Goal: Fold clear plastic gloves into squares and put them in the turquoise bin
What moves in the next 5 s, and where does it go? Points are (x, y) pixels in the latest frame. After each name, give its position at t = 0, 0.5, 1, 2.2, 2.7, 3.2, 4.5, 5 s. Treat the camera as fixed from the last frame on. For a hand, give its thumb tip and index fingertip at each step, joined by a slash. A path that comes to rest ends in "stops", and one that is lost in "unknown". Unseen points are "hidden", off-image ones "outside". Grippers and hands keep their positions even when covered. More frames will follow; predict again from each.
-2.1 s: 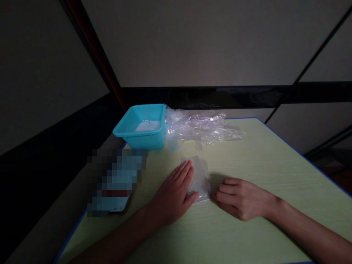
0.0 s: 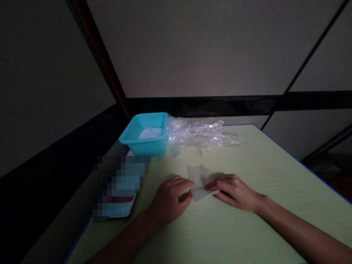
clear plastic glove: (202, 183) (200, 174) (200, 174) (194, 178) (197, 180) (197, 181) (196, 178) (197, 178)
left hand: (189, 192)/(196, 187) (192, 186)/(187, 163) (189, 181)/(182, 158) (188, 180)/(181, 160) (199, 196)/(199, 173) (197, 201)/(198, 175) (186, 190)/(191, 193) (186, 193)/(193, 190)
right hand: (213, 194)/(208, 193) (205, 174)/(206, 165) (206, 172)/(205, 159) (198, 189)/(193, 170) (196, 194)/(193, 169) (197, 196)/(193, 170) (200, 198)/(196, 169) (201, 198)/(195, 169)

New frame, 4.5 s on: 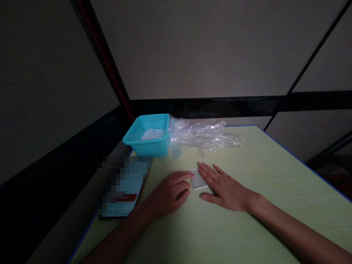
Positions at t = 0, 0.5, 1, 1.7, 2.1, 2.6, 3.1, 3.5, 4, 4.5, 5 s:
clear plastic glove: (198, 179) (198, 179) (198, 179) (197, 179) (200, 178) (198, 179) (198, 180) (203, 183) stops
left hand: (188, 191)/(192, 193) (188, 193)/(195, 191) (186, 193)/(192, 187) (185, 199)/(198, 190) (193, 203)/(201, 183) (190, 205)/(198, 186) (188, 201)/(193, 194) (212, 208)/(206, 175) (216, 198)/(204, 169) stops

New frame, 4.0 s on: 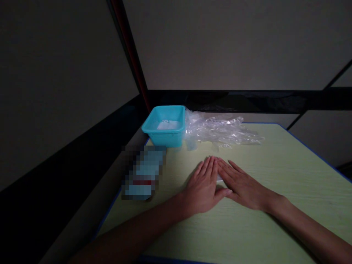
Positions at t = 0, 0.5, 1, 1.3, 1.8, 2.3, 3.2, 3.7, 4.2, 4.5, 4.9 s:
clear plastic glove: (219, 177) (219, 177) (219, 177) (220, 177) (219, 176) (220, 175) (218, 175) (219, 174) (220, 171) (218, 171) (219, 168)
left hand: (231, 192)/(218, 163) (232, 193)/(217, 163) (232, 192)/(216, 164) (233, 193)/(217, 163) (233, 192)/(217, 163) (230, 190)/(216, 162) (222, 181)/(217, 163) (227, 188)/(216, 161) (217, 183)/(216, 164) (217, 181)/(216, 165) (216, 180)/(218, 169)

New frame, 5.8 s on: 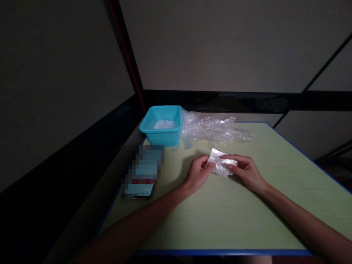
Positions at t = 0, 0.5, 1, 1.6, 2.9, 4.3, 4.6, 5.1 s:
left hand: (215, 164)/(215, 165) (216, 166)/(218, 161) (214, 167)/(220, 163) (216, 168)/(219, 159) (214, 167)/(218, 157) (215, 168)/(215, 153) (214, 168)/(214, 151) (215, 168)/(204, 146)
right hand: (225, 166)/(221, 159) (224, 165)/(221, 160) (222, 167)/(220, 163) (224, 166)/(222, 160) (226, 162)/(227, 149) (223, 167)/(220, 153) (223, 166)/(220, 156) (224, 161)/(223, 154)

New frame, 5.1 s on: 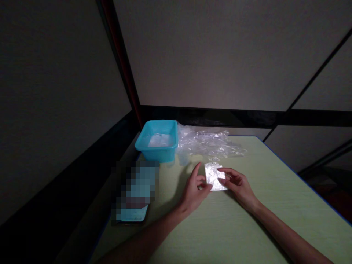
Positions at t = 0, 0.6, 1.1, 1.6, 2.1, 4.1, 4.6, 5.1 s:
clear plastic glove: (216, 177) (214, 170) (180, 129) (165, 126) (157, 135) (158, 143) stops
left hand: (211, 187)/(200, 163) (198, 181)/(204, 166) (169, 161)/(170, 146) (169, 162)/(170, 147) (167, 160)/(169, 150) (168, 163)/(170, 149) stops
right hand: (220, 180)/(218, 172) (220, 170)/(218, 165) (187, 130)/(190, 119) (172, 127)/(176, 121) (163, 131)/(162, 128) (153, 143)/(154, 140) (164, 149)/(159, 147) (161, 147)/(160, 144)

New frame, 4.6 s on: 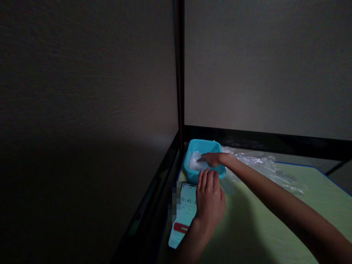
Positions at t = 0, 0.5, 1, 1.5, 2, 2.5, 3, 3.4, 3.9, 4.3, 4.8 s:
clear plastic glove: hidden hidden hidden hidden (267, 171) (276, 174) (292, 191) (278, 211) (286, 223) (285, 225) (281, 234)
left hand: (218, 188)/(218, 173) (217, 188)/(218, 173) (218, 187)/(219, 172) (235, 199)/(235, 176) (259, 237)/(263, 212) (257, 234)/(267, 220) (274, 225)/(258, 198) (289, 234)/(276, 218) (272, 220)/(269, 221) (279, 229)/(278, 214) (266, 217)/(254, 197)
right hand: (204, 168)/(198, 164) (201, 165)/(199, 162) (222, 156)/(210, 156) (299, 187)/(281, 181) (266, 197)/(257, 186) (284, 187)/(293, 170) (325, 196)/(314, 183) (290, 214)/(276, 189) (289, 215)/(274, 190) (291, 216)/(276, 192) (299, 212)/(284, 191)

